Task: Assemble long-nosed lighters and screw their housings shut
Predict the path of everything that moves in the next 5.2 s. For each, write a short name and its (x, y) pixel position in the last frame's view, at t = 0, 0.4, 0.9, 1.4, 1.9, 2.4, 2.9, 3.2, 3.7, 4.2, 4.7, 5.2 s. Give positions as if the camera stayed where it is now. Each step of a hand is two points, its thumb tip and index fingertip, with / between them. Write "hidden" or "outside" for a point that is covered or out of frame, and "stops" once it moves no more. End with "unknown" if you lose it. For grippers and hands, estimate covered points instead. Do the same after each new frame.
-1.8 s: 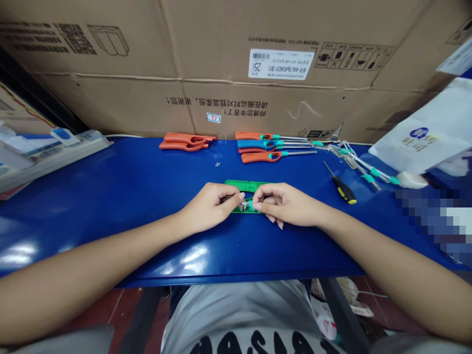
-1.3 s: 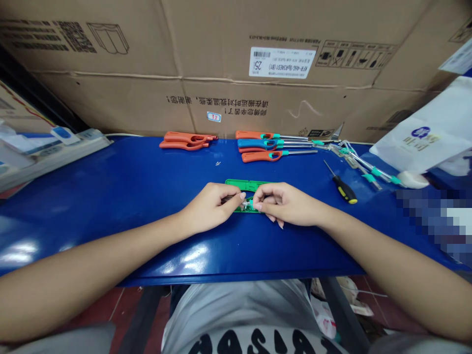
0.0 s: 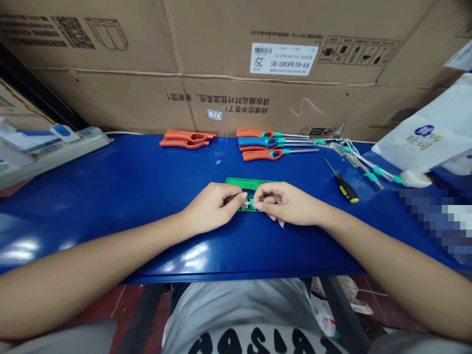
right hand: (250, 210)/(258, 207) (250, 210)/(257, 208) (250, 210)/(257, 208) (252, 207)/(257, 207) (253, 205)/(257, 207) (252, 206)/(257, 208) (251, 207)/(257, 206) (250, 205)/(256, 203) (250, 204)/(257, 203) (250, 200)/(257, 203) (248, 201)/(256, 201) (247, 195)/(256, 207)

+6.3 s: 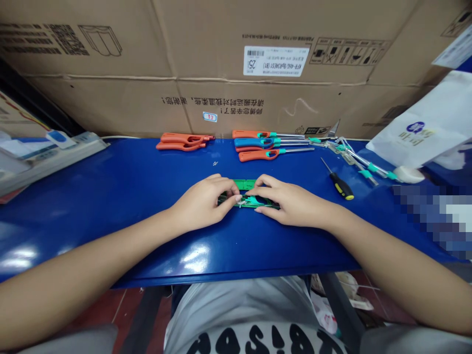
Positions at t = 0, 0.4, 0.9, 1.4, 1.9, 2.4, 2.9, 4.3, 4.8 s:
left hand: (240, 198)/(237, 200) (241, 198)/(239, 199) (237, 196)/(239, 196) (236, 206)/(237, 200) (235, 206)/(239, 199) (243, 212)/(250, 207) (236, 209)/(249, 202) (232, 210)/(250, 207) (233, 209)/(253, 206)
right hand: (258, 210)/(246, 198) (259, 210)/(248, 198) (267, 208)/(252, 198) (257, 203)/(260, 200) (258, 205)/(261, 199) (256, 202)/(256, 200) (265, 202)/(264, 202) (272, 206)/(267, 207) (273, 203)/(267, 208)

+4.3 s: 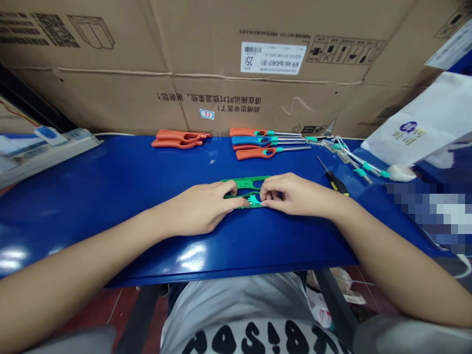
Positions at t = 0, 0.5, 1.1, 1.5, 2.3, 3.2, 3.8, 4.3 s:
green lighter housing half (base): (246, 204) (245, 202) (247, 201) (247, 201) (244, 204) (241, 204) (243, 201) (244, 189)
green lighter housing half (cover): (244, 183) (244, 183) (247, 182) (248, 176) (243, 199) (240, 199) (243, 197) (244, 185)
left hand: (229, 208)/(247, 205) (230, 207)/(250, 204) (234, 208)/(247, 199) (233, 187)/(241, 172) (227, 206)/(235, 199) (227, 208)/(233, 202) (235, 202)/(228, 202) (231, 192)/(225, 194)
right hand: (269, 204)/(264, 205) (270, 201)/(264, 206) (267, 187)/(261, 184) (264, 171)/(266, 174) (257, 208)/(249, 196) (255, 208)/(247, 196) (254, 204)/(249, 200) (260, 190)/(268, 192)

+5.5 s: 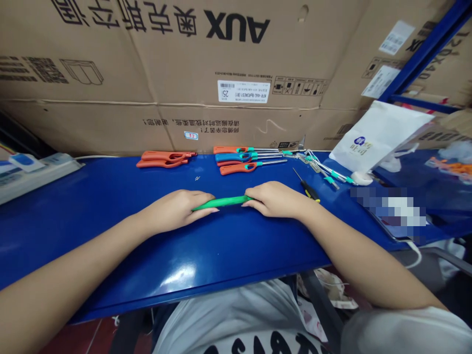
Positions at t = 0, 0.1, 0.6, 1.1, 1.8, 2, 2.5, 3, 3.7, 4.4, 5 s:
green lighter housing half (base): (224, 204) (223, 203) (215, 198) (220, 203) (225, 206) (227, 203) (244, 143) (241, 142) (240, 141) (242, 138) (235, 142)
green lighter housing half (cover): (224, 201) (223, 200) (213, 195) (218, 199) (226, 202) (229, 198) (255, 131) (247, 135) (244, 135) (245, 133) (235, 139)
left hand: (216, 213)/(216, 209) (215, 213)/(214, 211) (211, 204)/(213, 198) (212, 209)/(215, 205) (216, 213)/(217, 211) (219, 210)/(225, 199) (233, 155)/(237, 149) (231, 149)/(234, 145) (231, 148)/(229, 146) (231, 148)/(230, 145) (216, 145)/(216, 144)
right hand: (244, 206)/(252, 207) (244, 205)/(254, 205) (247, 200)/(246, 191) (242, 202)/(245, 201) (242, 206)/(245, 207) (247, 198)/(249, 199) (233, 203)/(228, 179) (229, 211)/(222, 186) (230, 214)/(221, 192) (230, 215)/(220, 197) (235, 207)/(228, 202)

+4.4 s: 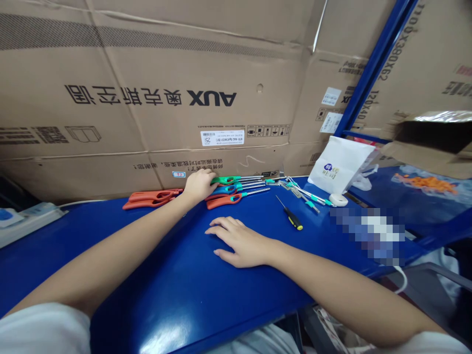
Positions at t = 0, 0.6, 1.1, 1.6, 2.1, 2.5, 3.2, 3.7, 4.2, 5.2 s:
green lighter housing half (base): (220, 181) (208, 191) stops
green lighter housing half (cover): (220, 179) (207, 190) stops
orange lighter housing half: (147, 198) (147, 198) (148, 197) (153, 201) (197, 237) (212, 250) (203, 265) (207, 266) (213, 265) (218, 262)
orange lighter housing half: hidden hidden (151, 194) (157, 197) (201, 231) (214, 242) (209, 244) (211, 242) (215, 242) (216, 236)
lighter mechanism with metal nozzle and wires: hidden hidden hidden hidden hidden hidden (282, 188) (282, 188) (286, 182) (290, 175)
left hand: (217, 183)/(216, 180) (202, 183)/(202, 181) (163, 204)/(157, 195) (161, 208)/(160, 200) (203, 246)/(201, 235) (203, 257)/(211, 239) (212, 279)/(214, 241) (203, 260)/(211, 249) (208, 261)/(220, 245) (211, 268)/(227, 254)
right hand: (216, 254)/(206, 235) (220, 244)/(214, 239) (221, 239)/(213, 235) (222, 239)/(213, 235) (219, 243)/(215, 226) (230, 258)/(232, 242) (229, 267)/(233, 248) (234, 248)/(230, 247) (281, 185)/(279, 182) (295, 181)/(292, 176)

